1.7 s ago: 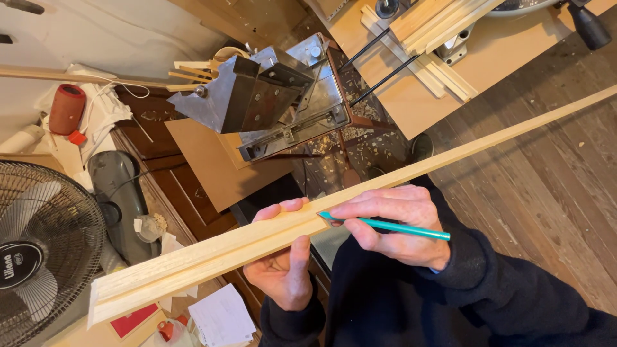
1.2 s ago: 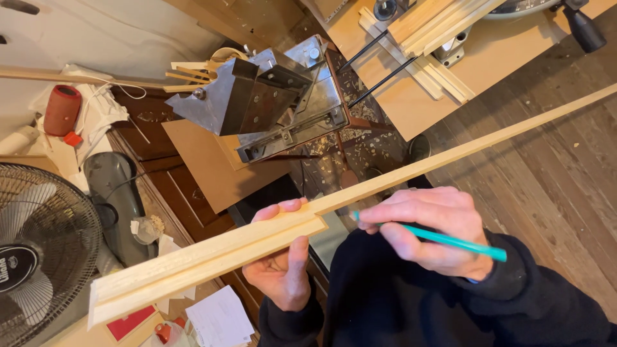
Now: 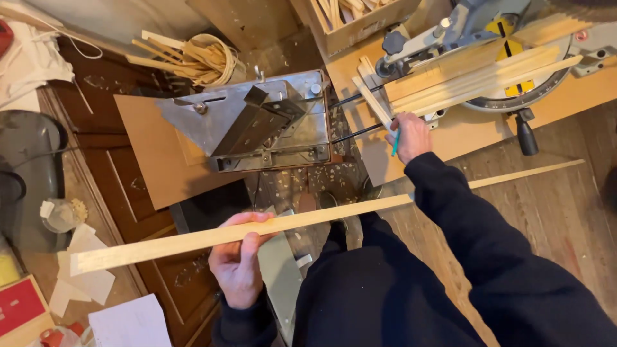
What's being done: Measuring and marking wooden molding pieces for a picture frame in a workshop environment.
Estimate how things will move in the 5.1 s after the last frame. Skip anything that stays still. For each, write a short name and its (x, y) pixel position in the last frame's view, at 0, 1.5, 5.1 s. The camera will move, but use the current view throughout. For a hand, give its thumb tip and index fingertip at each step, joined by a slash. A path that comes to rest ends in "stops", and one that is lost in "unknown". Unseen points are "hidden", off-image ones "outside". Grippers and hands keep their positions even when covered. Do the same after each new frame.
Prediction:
teal pencil: (396, 141) (401, 178) outside
long wooden molding strip: (337, 212) (317, 163) hidden
left hand: (253, 234)/(248, 216) (195, 167)/(193, 151) unknown
right hand: (387, 139)/(396, 129) (390, 176)/(382, 165) outside

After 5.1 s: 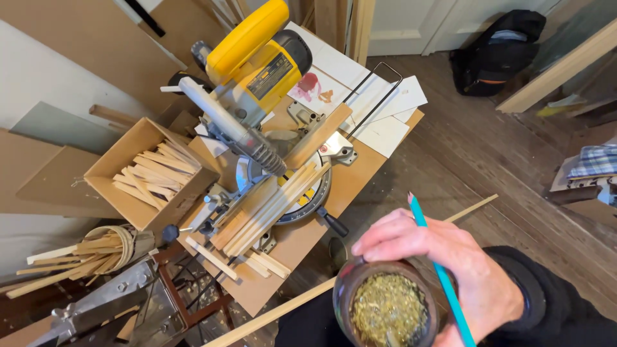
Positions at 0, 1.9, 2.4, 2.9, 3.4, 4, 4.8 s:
teal pencil: (442, 272) (449, 183) (421, 133) (390, 264) (361, 285) (307, 272) (324, 239)
long wooden molding strip: hidden hidden hidden (289, 338) (247, 334) (202, 313) (224, 288)
dark mate cup with straw: (386, 307) (420, 168) (402, 128) (402, 116) hidden hidden hidden
right hand: outside/(378, 256) (412, 205)/(423, 157) (396, 138)/(414, 120) (385, 279)/(372, 254) (348, 280)/(343, 273) (296, 266)/(299, 263) (314, 239)/(318, 235)

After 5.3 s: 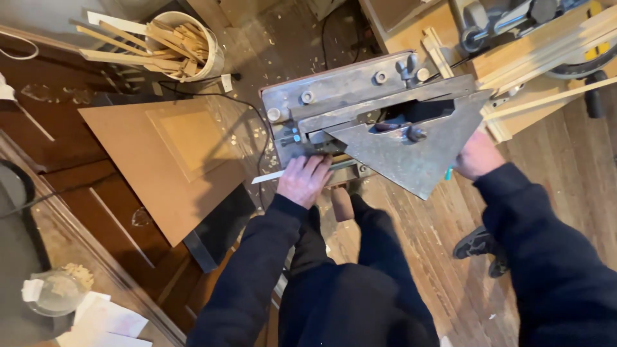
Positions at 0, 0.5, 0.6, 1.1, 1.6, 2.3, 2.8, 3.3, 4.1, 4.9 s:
teal pencil: (449, 173) (439, 169) (436, 169) (425, 164) (428, 161) (432, 156) (437, 155) (547, 166) outside (457, 149)
long wooden molding strip: (501, 113) (489, 114) (483, 119) (466, 122) (481, 123) (526, 117) (508, 121) (588, 122) outside hidden
short mitered wooden molding piece: hidden hidden hidden hidden hidden hidden hidden (296, 175) (300, 175) (276, 174)
left hand: (330, 174)/(330, 158) (324, 170)/(323, 159) (324, 169)/(324, 156) (324, 172)/(326, 157) (325, 173)/(326, 156) (330, 171)/(328, 161) (331, 170)/(331, 160) (328, 172)/(329, 160) (328, 173)/(328, 162) (322, 181)/(322, 168)
right hand: (447, 151)/(443, 135) (428, 152)/(428, 139) (428, 155)/(427, 139) (414, 159)/(414, 147) (424, 156)/(421, 141) (411, 155)/(412, 139) (415, 156)/(425, 143) (528, 150)/(541, 146) outside (465, 124)/(442, 122)

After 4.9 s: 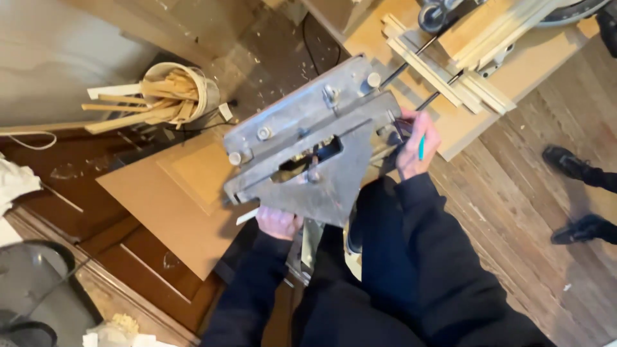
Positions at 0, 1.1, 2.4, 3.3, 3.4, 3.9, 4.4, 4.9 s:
teal pencil: (421, 147) (409, 138) (412, 138) (416, 133) (415, 134) (414, 134) (416, 134) (411, 140)
short mitered wooden molding piece: (253, 214) (272, 210) stops
right hand: (420, 121)/(401, 122) (398, 118)/(396, 127) (402, 115)/(395, 115) (400, 122)/(403, 113) (403, 123)/(411, 111) (406, 113)/(403, 112) (408, 112)/(399, 125) (394, 125)/(393, 122)

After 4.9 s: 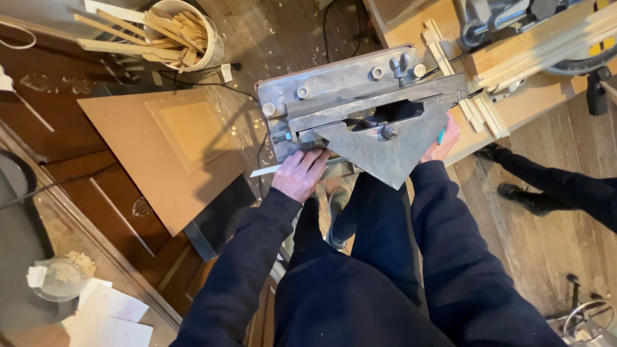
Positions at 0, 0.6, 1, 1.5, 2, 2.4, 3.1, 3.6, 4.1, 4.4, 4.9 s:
teal pencil: (442, 135) (443, 138) (445, 140) (443, 142) (439, 134) (436, 138) (459, 235) (521, 271) (536, 261) (521, 175) (472, 115)
short mitered wooden molding piece: (294, 166) (296, 169) (296, 168) (298, 166) (294, 161) (283, 169) (326, 291) (450, 287) (462, 275) (415, 269) (372, 307)
left hand: (322, 167)/(329, 152) (322, 168)/(328, 154) (321, 168)/(328, 153) (322, 170)/(330, 154) (326, 169)/(324, 160) (317, 167)/(315, 158) (332, 271)/(335, 254) (442, 299)/(444, 277) (460, 283)/(459, 262) (411, 280)/(410, 260) (375, 301)/(385, 272)
right hand: (431, 116)/(429, 113) (429, 115)/(428, 111) (431, 117)/(430, 112) (448, 118)/(429, 125) (444, 119)/(438, 120) (436, 121)/(439, 113) (433, 209)/(428, 198) (484, 254)/(458, 256) (501, 246)/(480, 247) (492, 161)/(493, 152) (459, 112)/(470, 106)

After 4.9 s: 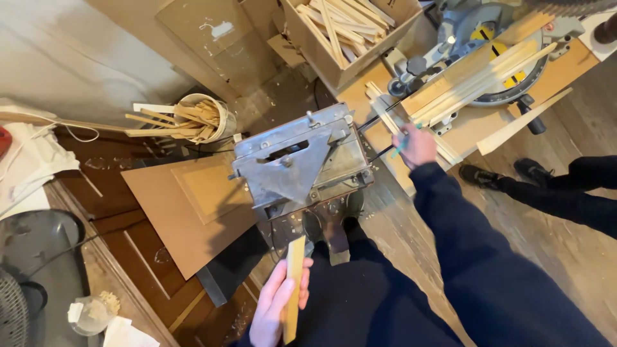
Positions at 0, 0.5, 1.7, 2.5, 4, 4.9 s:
teal pencil: (405, 141) (392, 277) (339, 191) (363, 170) (556, 237) outside
long wooden molding strip: (523, 121) (523, 121) (523, 121) (523, 121) (523, 121) (442, 199)
short mitered wooden molding piece: (388, 120) (347, 270) (293, 157) (322, 139) (519, 210) (564, 196)
short mitered wooden molding piece: (293, 289) (319, 258) (282, 158) (311, 139) outside outside
left hand: (292, 282)/(308, 263) (309, 231)/(329, 216) (282, 181)/(285, 149) (315, 174)/(299, 143) (471, 166)/(456, 118) (502, 255)/(492, 229)
right hand: (393, 140)/(403, 134) (370, 267)/(346, 259) (293, 184)/(300, 160) (315, 168)/(313, 140) (515, 221)/(533, 202) (582, 211)/(566, 182)

